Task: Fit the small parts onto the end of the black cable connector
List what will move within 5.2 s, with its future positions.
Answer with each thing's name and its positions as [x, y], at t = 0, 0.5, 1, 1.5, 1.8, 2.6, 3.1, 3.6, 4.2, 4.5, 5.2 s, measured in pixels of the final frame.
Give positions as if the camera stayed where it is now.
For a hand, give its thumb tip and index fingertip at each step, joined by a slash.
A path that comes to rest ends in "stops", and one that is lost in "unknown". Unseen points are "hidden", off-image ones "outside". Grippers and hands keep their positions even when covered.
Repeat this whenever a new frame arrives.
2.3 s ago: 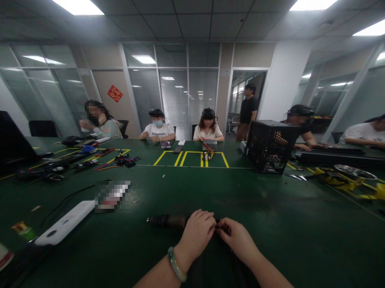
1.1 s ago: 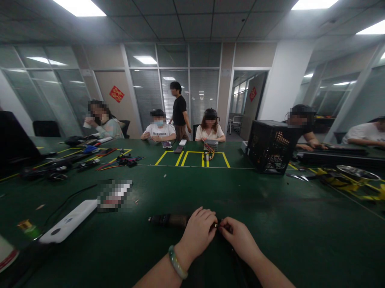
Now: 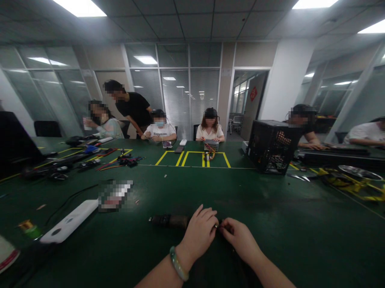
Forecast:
black cable connector: [185, 221] [185, 221] [185, 221] [186, 223] [187, 217] [189, 208] stops
left hand: [215, 228]/[218, 226] [216, 228]/[219, 226] [215, 228]/[218, 225] [215, 228]/[217, 227] [215, 224]/[216, 222] [214, 212]/[215, 211] [216, 212]/[215, 210] [214, 211]/[216, 208] stops
right hand: [223, 229]/[221, 231] [223, 229]/[221, 232] [223, 229]/[221, 232] [222, 228]/[220, 231] [220, 222]/[220, 225] [218, 211]/[220, 213] stops

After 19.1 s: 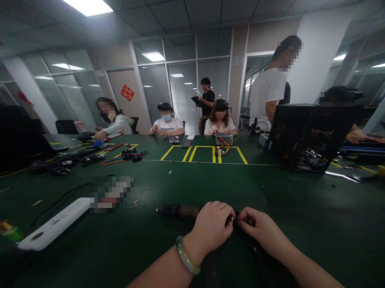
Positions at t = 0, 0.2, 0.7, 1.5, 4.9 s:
left hand: [231, 222]/[234, 218] [232, 222]/[233, 218] [233, 223]/[235, 221] [232, 223]/[233, 220] [242, 241]/[252, 233]

